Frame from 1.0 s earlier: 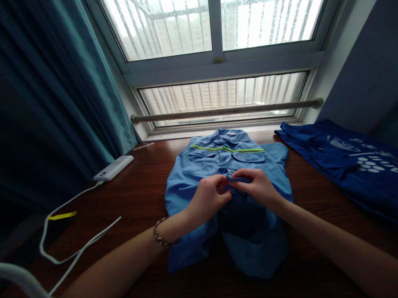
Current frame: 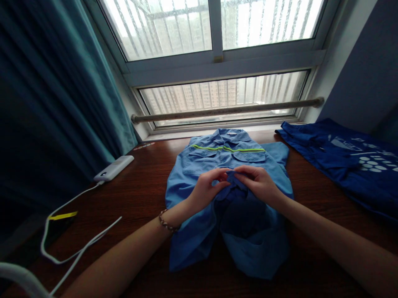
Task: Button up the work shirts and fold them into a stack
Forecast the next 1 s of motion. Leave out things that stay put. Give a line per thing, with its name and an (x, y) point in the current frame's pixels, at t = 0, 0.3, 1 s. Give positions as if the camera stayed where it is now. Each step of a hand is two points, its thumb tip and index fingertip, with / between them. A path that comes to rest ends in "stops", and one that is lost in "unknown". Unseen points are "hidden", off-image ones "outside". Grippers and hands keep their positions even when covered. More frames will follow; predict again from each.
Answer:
left hand: (230, 184)/(232, 171) (223, 181)/(225, 178) (223, 188)/(229, 184)
right hand: (235, 176)/(230, 174) (238, 184)/(228, 182) (237, 199)/(224, 193)

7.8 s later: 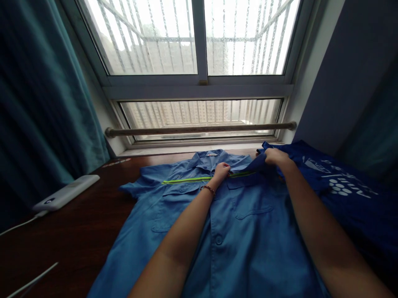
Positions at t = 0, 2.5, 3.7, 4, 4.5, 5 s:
left hand: (230, 168)/(231, 168) (194, 167)/(189, 164) (165, 167)/(159, 166) (170, 170)/(165, 170) (169, 171)/(168, 165) (174, 166)/(173, 164)
right hand: (268, 167)/(264, 163) (240, 169)/(243, 169) unknown

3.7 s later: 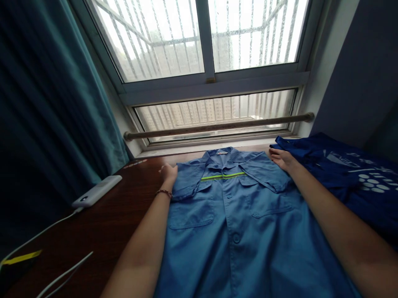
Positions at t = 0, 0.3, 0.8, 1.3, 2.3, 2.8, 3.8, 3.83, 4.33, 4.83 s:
light blue work shirt with neon stripe: (233, 217) (233, 217) (233, 218) (233, 219) (234, 220) (234, 220) (233, 215) (233, 215) (230, 199) (223, 185)
left hand: (178, 166)/(173, 165) (183, 168)/(179, 169) (183, 170)/(182, 164) (187, 164)/(186, 162) (192, 168)/(193, 166) (191, 167)/(194, 164) (187, 146)/(186, 146) (187, 144)/(186, 144) (186, 130)/(185, 130) (167, 120)/(165, 120)

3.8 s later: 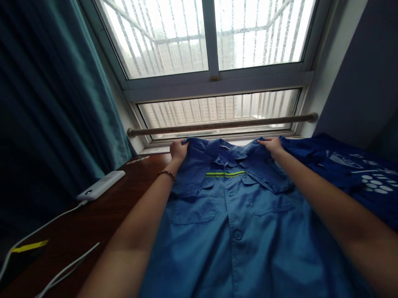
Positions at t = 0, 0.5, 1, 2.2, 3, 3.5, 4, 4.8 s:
light blue work shirt with neon stripe: (234, 214) (231, 197) (225, 183) (235, 228) (233, 215) (232, 214) (238, 223) (237, 219)
left hand: (190, 142)/(189, 142) (190, 128)/(188, 129) (172, 118)/(169, 118) (131, 277)/(151, 267) (203, 228)/(200, 231) (231, 255)/(229, 221) (227, 183)/(224, 180) (178, 177)/(176, 178)
right hand: (258, 142)/(260, 143) (253, 124)/(257, 123) (268, 109)/(269, 109) unknown

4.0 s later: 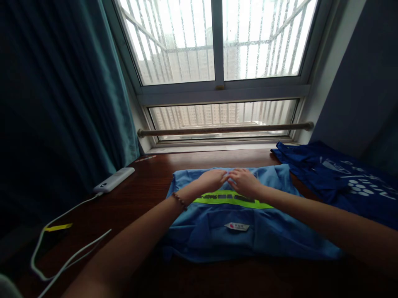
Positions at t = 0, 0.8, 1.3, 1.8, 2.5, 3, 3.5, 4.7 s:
left hand: (229, 180)/(226, 178) (184, 174)/(182, 175) (178, 171)/(177, 174) (176, 172)/(176, 175) (177, 175)/(178, 175) (175, 168)/(175, 170) (175, 167)/(174, 172) unknown
right hand: (231, 183)/(229, 180) (272, 165)/(275, 168) (283, 162)/(281, 160) (280, 167)/(285, 167) (282, 163)/(286, 162) (286, 161)/(287, 162) (263, 169)/(263, 164) (263, 169)/(264, 166)

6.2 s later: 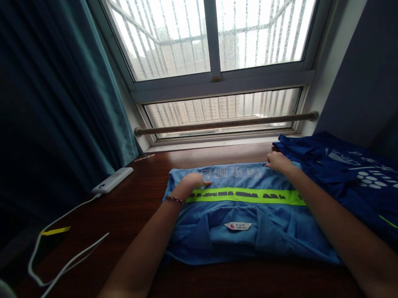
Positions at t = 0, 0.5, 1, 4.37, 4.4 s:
light blue work shirt with neon stripe: (238, 211) (238, 211) (239, 204) (245, 199) (244, 197)
right hand: (265, 166)/(268, 162) (270, 178)/(265, 172) (269, 181)/(273, 164) (237, 150)/(238, 146) (238, 149)/(238, 146)

